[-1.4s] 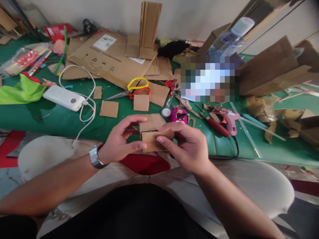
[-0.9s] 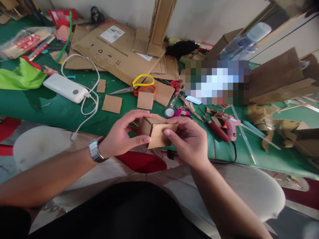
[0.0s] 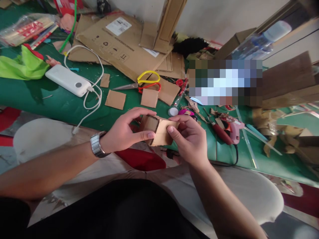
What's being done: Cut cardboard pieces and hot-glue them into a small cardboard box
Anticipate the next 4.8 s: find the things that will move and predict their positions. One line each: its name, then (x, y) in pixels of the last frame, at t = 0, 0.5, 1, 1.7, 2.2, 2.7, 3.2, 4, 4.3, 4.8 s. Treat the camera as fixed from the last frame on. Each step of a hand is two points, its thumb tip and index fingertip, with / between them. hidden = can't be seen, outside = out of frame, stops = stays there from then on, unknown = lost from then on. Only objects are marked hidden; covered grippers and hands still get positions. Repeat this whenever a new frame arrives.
small cardboard box: (159, 131) (161, 131) (163, 134) (163, 135) (160, 123) (148, 115) (149, 123) (167, 131) (166, 135) (165, 136)
pink hot glue gun: (233, 127) (233, 127) (233, 127) (233, 127) (233, 127) (254, 123) (291, 116) (220, 128) (205, 129) (199, 127)
left hand: (157, 136)/(156, 116) (158, 146)/(160, 115) (158, 156)/(164, 118) (157, 152)/(162, 119) (148, 134)/(153, 106) (122, 101)/(145, 103) (127, 103)/(149, 113) (156, 145)/(157, 114) (159, 150)/(160, 118) (162, 158)/(164, 119)
right hand: (166, 125)/(168, 122) (166, 125)/(168, 121) (165, 125)/(167, 121) (167, 125)/(167, 122) (234, 113)/(232, 122) unknown

